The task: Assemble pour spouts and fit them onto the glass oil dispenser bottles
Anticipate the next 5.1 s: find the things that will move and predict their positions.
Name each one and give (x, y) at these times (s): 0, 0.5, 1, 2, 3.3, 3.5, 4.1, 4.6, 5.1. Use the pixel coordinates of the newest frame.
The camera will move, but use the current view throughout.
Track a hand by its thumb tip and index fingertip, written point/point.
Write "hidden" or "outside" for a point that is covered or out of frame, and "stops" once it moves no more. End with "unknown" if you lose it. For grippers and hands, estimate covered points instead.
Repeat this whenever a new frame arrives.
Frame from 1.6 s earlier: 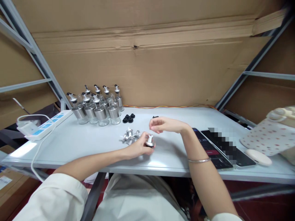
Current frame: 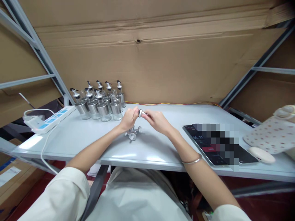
silver pour spout body: (141, 113) (141, 115) (146, 118) (152, 102) (143, 120) (140, 125) (137, 126) stops
black rubber stopper: (139, 112) (138, 114) (141, 117) (130, 112) (137, 116) stops
left hand: (140, 108)/(137, 116) (140, 108)/(137, 119) (141, 119)/(142, 117) (132, 113)/(133, 111) (137, 114)/(138, 115) (137, 114)/(138, 115) (138, 115)/(139, 116) (133, 105)/(134, 102) (100, 95)/(96, 93)
right hand: (142, 114)/(145, 120) (143, 114)/(145, 120) (145, 116)/(147, 123) (154, 105)/(150, 101) (145, 121)/(145, 121) (143, 125)/(142, 128) (144, 124)/(141, 123) (145, 119)/(141, 116) (147, 116)/(142, 113)

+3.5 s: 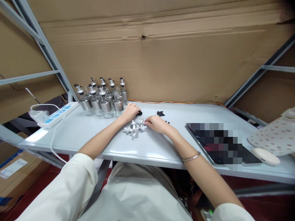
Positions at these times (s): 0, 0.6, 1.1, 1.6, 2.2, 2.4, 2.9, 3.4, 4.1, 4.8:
glass oil bottle with steel sleeve: (106, 106) (106, 106) (106, 106) (106, 106) (108, 108) (108, 108) (108, 108) (106, 110) (119, 140) (147, 151)
silver pour spout body: (102, 91) (102, 91) (102, 91) (102, 91) (102, 92) (102, 92) (102, 90) (99, 90) (116, 112) (152, 121)
black spout flip lever: hidden hidden (100, 87) (100, 87) (100, 87) (100, 87) (100, 85) (96, 86) (111, 107) (150, 114)
left hand: (139, 112)/(140, 113) (140, 113)/(141, 114) (136, 103)/(137, 100) (104, 92)/(99, 90) (106, 91)/(103, 91) (106, 91)/(105, 92) (106, 89)/(104, 88) (102, 89)/(102, 88) (117, 116)/(119, 114) (157, 128)/(155, 119)
right hand: (146, 122)/(145, 125) (147, 122)/(144, 120) (148, 117)/(144, 113) (149, 114)/(144, 111) (150, 115)/(145, 114) (150, 116)/(144, 115) (145, 116)/(143, 115) (145, 116)/(143, 115) (148, 114)/(144, 112) (159, 116)/(152, 114)

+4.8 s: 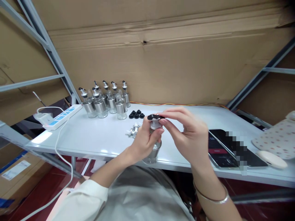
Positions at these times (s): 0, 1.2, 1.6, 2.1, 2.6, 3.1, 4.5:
glass oil bottle with steel sleeve: (151, 152) (110, 109) stops
silver pour spout body: (155, 123) (168, 133) (167, 135) (166, 136) (166, 138) (164, 139) (160, 137)
black spout flip lever: (153, 117) (167, 126) (167, 129) (167, 129) (165, 131) (163, 132) (160, 132)
black rubber stopper: hidden (166, 139) (165, 141) (164, 142) (165, 144) (163, 145) (158, 141)
left hand: (160, 130)/(158, 122) (110, 89)/(107, 92) (109, 94)/(108, 95) (154, 132)/(160, 135) (159, 140)/(160, 135) (160, 144)/(163, 142) (167, 148)/(161, 147)
right hand: (162, 118)/(155, 117) (171, 132)/(169, 133) (169, 134)/(168, 135) (169, 135)/(167, 136) (168, 136)/(167, 137) (166, 138)/(165, 139) (163, 138)/(160, 131)

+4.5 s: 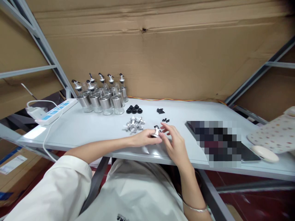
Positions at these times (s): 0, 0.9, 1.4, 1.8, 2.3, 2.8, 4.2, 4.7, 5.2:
silver pour spout body: (157, 132) (153, 137) (153, 144) (153, 137) (153, 135) (153, 128) (154, 122) (158, 128) (158, 127)
black spout flip lever: (157, 127) (156, 133) (158, 138) (163, 102) (162, 110) (163, 112) stops
black rubber stopper: (155, 136) (146, 144) (150, 149) (153, 144) (153, 140) (155, 134) (154, 129) (157, 135) (157, 133)
left hand: (164, 143)/(158, 142) (157, 151)/(150, 152) (156, 162)/(152, 156) (161, 154)/(155, 149) (160, 147)/(156, 143) (159, 130)/(155, 133) (158, 122)/(156, 125) (162, 129)/(159, 131) (162, 129)/(160, 131)
right hand: (160, 133)/(157, 126) (151, 136)/(154, 136) (160, 131)/(158, 143) (165, 98)/(163, 102) (163, 110)/(164, 114) (169, 112)/(167, 113) (151, 116)/(158, 119) (156, 110)/(164, 112) (171, 115)/(168, 116)

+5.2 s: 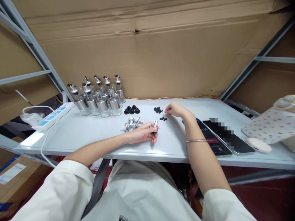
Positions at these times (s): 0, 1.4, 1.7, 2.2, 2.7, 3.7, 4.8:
silver pour spout body: (155, 126) (156, 126) (156, 126) (152, 125) (148, 111) (145, 113) (139, 109)
black rubber stopper: (154, 132) (154, 133) (154, 134) (151, 131) (145, 112) (141, 113) (136, 109)
left hand: (159, 127)/(157, 129) (159, 128)/(158, 130) (159, 128)/(157, 130) (155, 129)/(154, 127) (148, 115)/(146, 111) (142, 115)/(143, 113) (137, 102)/(134, 112)
right hand: (168, 114)/(165, 114) (158, 117)/(162, 120) (155, 117)/(158, 121) (154, 117)/(151, 117) (151, 115)/(154, 113) (144, 113)/(149, 119) (140, 110)/(143, 114)

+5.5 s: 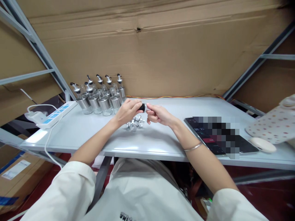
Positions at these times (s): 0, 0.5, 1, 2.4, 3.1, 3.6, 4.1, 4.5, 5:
silver pour spout body: (146, 108) (148, 98) (148, 100) (145, 110) (141, 120) stops
black rubber stopper: (142, 107) (129, 96) (134, 105) stops
left hand: (142, 111)/(141, 107) (129, 93)/(129, 103) (131, 105)/(132, 106) (134, 105)/(137, 103) (135, 135)/(145, 117) (117, 88)/(118, 85) (104, 90)/(102, 90) (88, 91)/(85, 90) (89, 91)/(88, 89)
right hand: (145, 102)/(153, 113) (150, 100)/(148, 102) (151, 101)/(151, 103) (148, 109)/(148, 111) (145, 122)/(144, 125) (144, 112)/(145, 116) (145, 110)/(145, 114) stops

